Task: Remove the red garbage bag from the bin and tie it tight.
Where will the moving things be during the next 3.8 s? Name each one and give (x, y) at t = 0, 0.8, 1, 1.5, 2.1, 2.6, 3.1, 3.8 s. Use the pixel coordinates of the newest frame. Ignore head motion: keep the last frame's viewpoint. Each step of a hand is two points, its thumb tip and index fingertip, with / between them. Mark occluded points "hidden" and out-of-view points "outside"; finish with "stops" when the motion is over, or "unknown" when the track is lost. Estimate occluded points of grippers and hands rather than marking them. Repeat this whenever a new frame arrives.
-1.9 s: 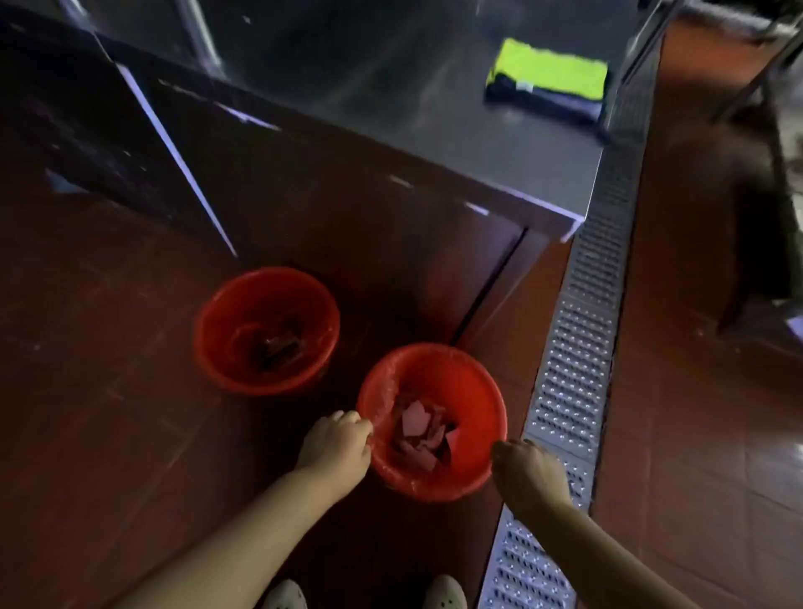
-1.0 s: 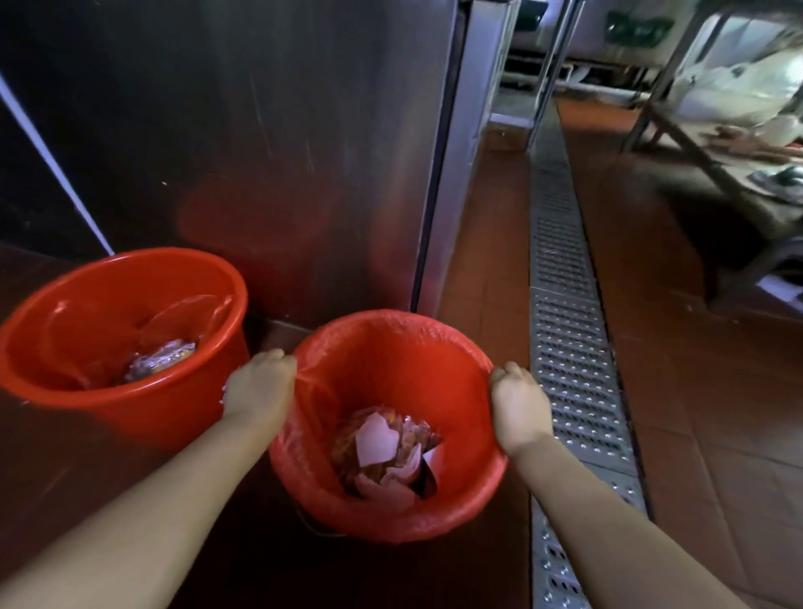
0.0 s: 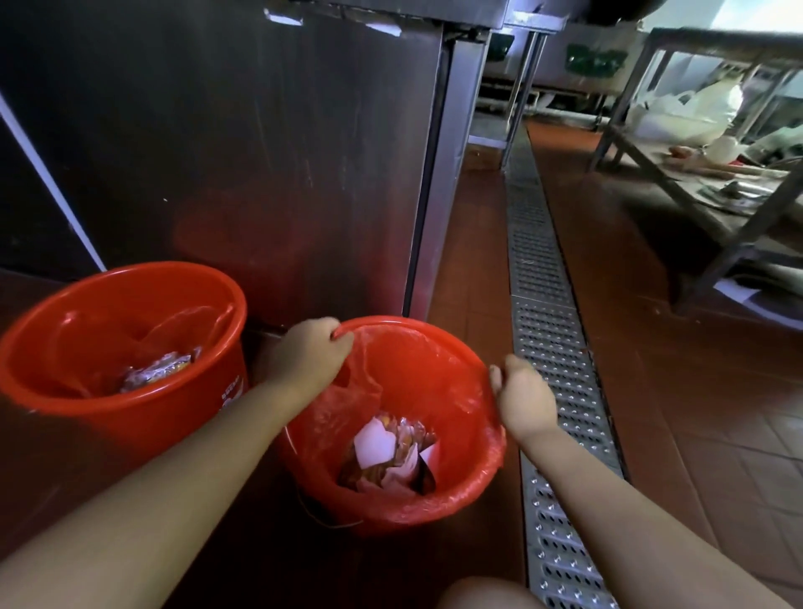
red garbage bag: (394, 437) (396, 418) (397, 413) (397, 422) (408, 419) (405, 419) (395, 426) (391, 380)
left hand: (351, 329)/(337, 352) (358, 297)/(367, 302) (376, 305)/(385, 302) (377, 336)/(391, 320) (389, 349)/(402, 329) (411, 342)/(422, 368) (326, 339)/(332, 340) (275, 261)/(276, 265)
right hand: (495, 365)/(502, 377) (471, 303)/(476, 318) (426, 310)/(424, 304) (403, 315)/(396, 342) (417, 356)/(424, 345) (418, 356)/(433, 348) (437, 372)/(446, 385) (501, 282)/(518, 300)

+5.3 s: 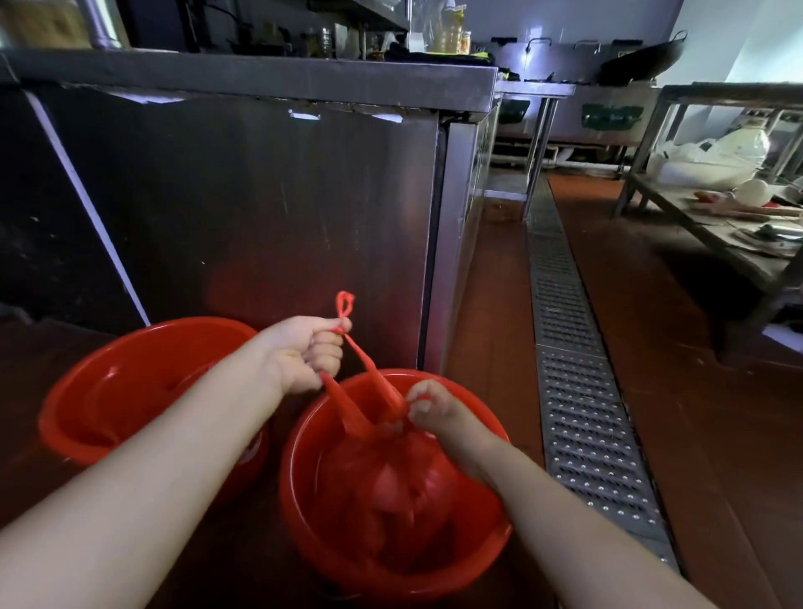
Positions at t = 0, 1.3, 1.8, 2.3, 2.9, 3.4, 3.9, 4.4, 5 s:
red garbage bag: (389, 487) (380, 490) (409, 496) (415, 492) (411, 485) (408, 487) (283, 426) outside outside
left hand: (345, 323)/(345, 326) (352, 433)/(355, 435) (403, 426)/(406, 423) (424, 417)/(424, 420) (411, 399)/(412, 406) (363, 429)/(365, 441) (260, 329)/(262, 347) outside outside
right hand: (407, 413)/(406, 405) (402, 429)/(417, 426) (412, 433)/(433, 416) (436, 403)/(439, 402) (424, 408)/(436, 415) (437, 418)/(451, 425) (344, 305)/(338, 309) (40, 464)/(36, 473) (63, 506)/(56, 515)

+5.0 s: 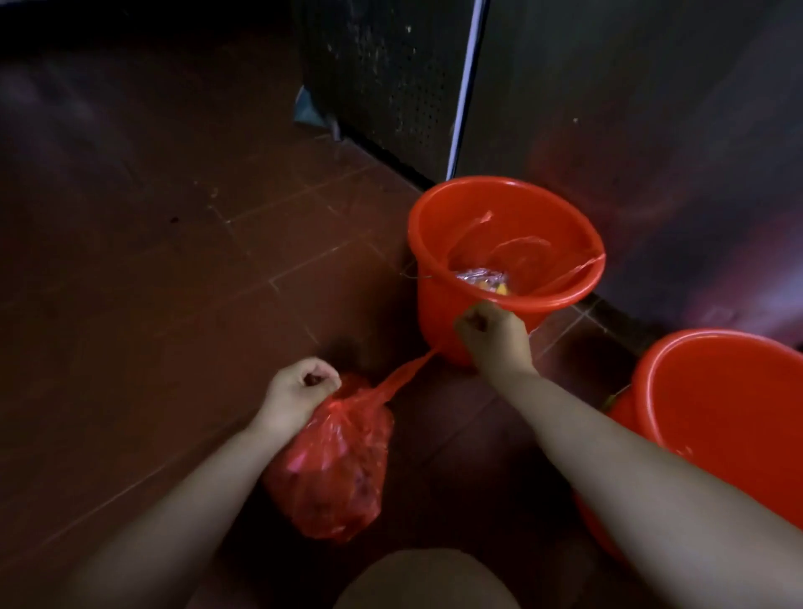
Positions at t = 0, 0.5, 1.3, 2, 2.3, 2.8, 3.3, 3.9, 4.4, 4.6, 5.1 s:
red garbage bag: (333, 462) (544, 464) stops
red garbage bag: (496, 266) (496, 266) (468, 377) (463, 370) (459, 401) (467, 396) (467, 396) (476, 390) (470, 358) (474, 333) (467, 362)
red plastic bucket: (504, 261) (502, 278) (532, 369) stops
left hand: (336, 384)/(338, 381) (436, 311)/(438, 301) (468, 343)/(458, 344) (466, 314)/(485, 310) (498, 329)/(511, 322) (488, 329)/(496, 331) (485, 346)/(507, 348) (494, 331)/(492, 335) (494, 250)/(507, 263) (502, 157)/(512, 168) (408, 242)/(419, 249)
right hand: (461, 324)/(460, 329) (503, 356)/(497, 329) (590, 373)/(573, 359) (525, 319)/(527, 292) (464, 346)/(457, 333) (502, 319)/(497, 339) (513, 363)/(513, 358) (524, 345)/(538, 355) (565, 253)/(544, 274) (646, 172)/(663, 211) (662, 261)/(676, 285)

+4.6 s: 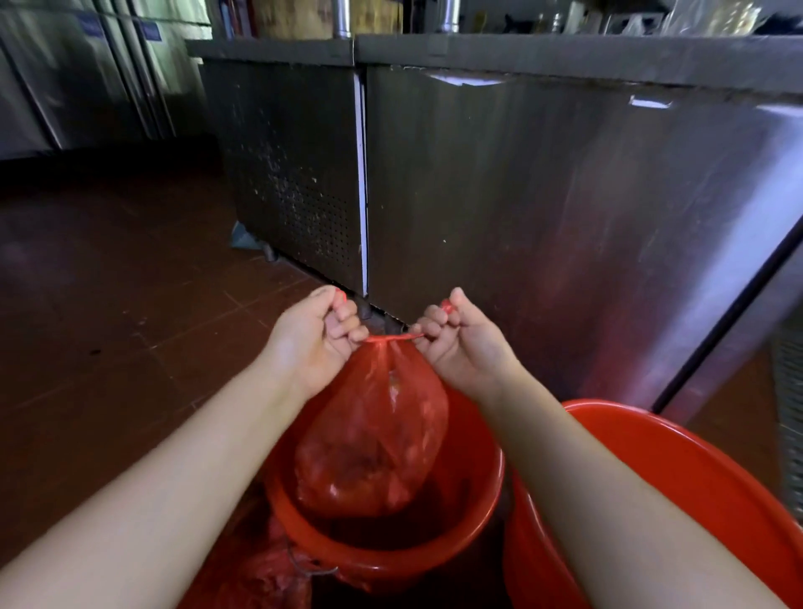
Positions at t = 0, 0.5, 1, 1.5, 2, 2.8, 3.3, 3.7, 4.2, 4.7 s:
red garbage bag: (376, 433) (379, 464) (385, 466) (375, 478) (374, 476) (366, 486) (370, 488) (375, 484) (387, 436) (374, 480)
left hand: (339, 292)/(337, 303) (285, 361)/(289, 368) (393, 342)/(387, 351) (348, 349)/(346, 349) (325, 371)/(355, 376) (372, 418)/(388, 409) (382, 406)/(384, 402) (386, 408)/(392, 404) (353, 363)/(353, 364) (346, 416)/(351, 422)
right hand: (452, 291)/(458, 322) (498, 352)/(504, 372) (429, 288)/(423, 322) (366, 429)/(361, 411) (394, 400)/(397, 401) (377, 430)/(385, 412) (394, 406)/(398, 400) (390, 410)/(391, 405) (408, 357)/(409, 360) (423, 390)/(416, 394)

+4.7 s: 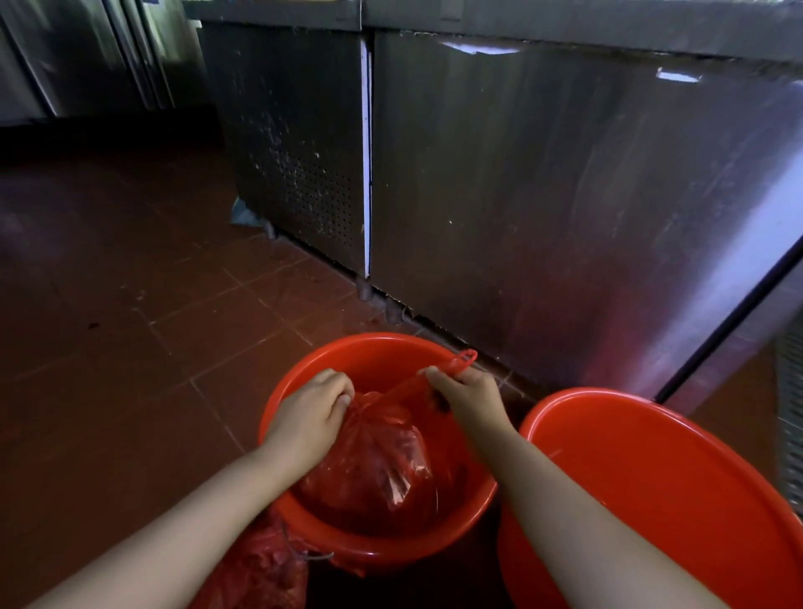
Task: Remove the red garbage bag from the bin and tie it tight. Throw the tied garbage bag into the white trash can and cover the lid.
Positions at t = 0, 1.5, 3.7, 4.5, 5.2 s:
red garbage bag: (257, 571) outside hidden hidden hidden
red garbage bag: (374, 462) (370, 479) outside outside hidden
left hand: (347, 398)/(351, 404) (207, 552)/(220, 546) unknown
right hand: (426, 373)/(419, 377) (409, 400)/(403, 411) outside outside unknown

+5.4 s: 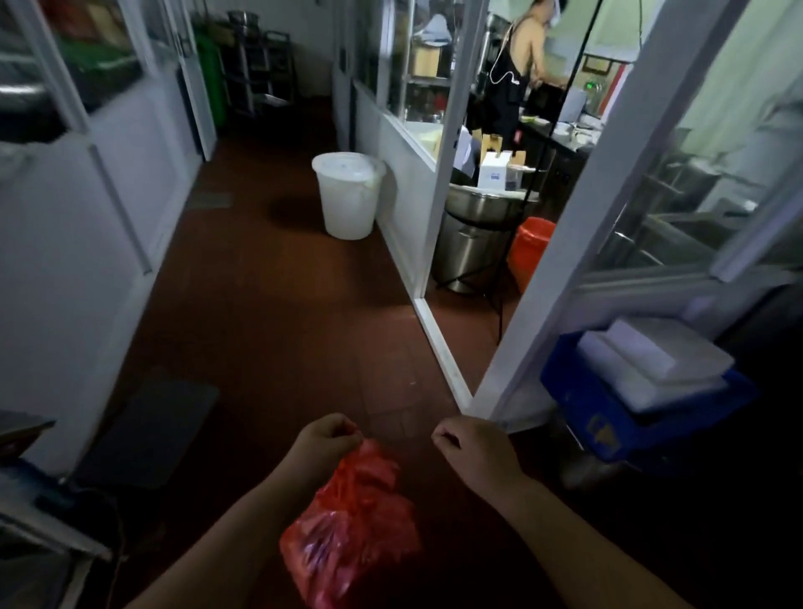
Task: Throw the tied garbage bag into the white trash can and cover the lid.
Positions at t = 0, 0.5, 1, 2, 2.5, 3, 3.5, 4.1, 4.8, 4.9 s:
red garbage bag: (333, 542) (334, 309) (341, 208) (314, 134) (298, 133) (282, 140) (289, 152) (300, 116) (332, 97) (333, 107)
red garbage bag: (380, 509) (348, 283) (350, 197) (328, 135) (309, 132) (296, 144) (301, 156) (309, 117) (343, 100) (345, 109)
white trash can lid: (348, 166) (348, 166) (348, 166) (348, 166) (348, 166) (346, 166) (348, 170) (347, 149) (356, 126) (355, 129)
left hand: (356, 444)/(359, 441) (329, 261)/(332, 260) (325, 182)/(327, 182) (309, 123)/(310, 124) (295, 125)/(296, 126) (289, 145)/(290, 144) (291, 153)/(291, 155) (300, 114)/(302, 112) (333, 94)/(335, 95) (337, 106)/(338, 104)
right hand: (435, 434)/(432, 439) (444, 294)/(446, 285) (411, 191)/(414, 197) (365, 130)/(367, 134) (343, 132)/(344, 136) (331, 160)/(330, 162) (333, 170)/(332, 167) (348, 113)/(350, 114) (362, 95)/(364, 97) (362, 98)/(364, 100)

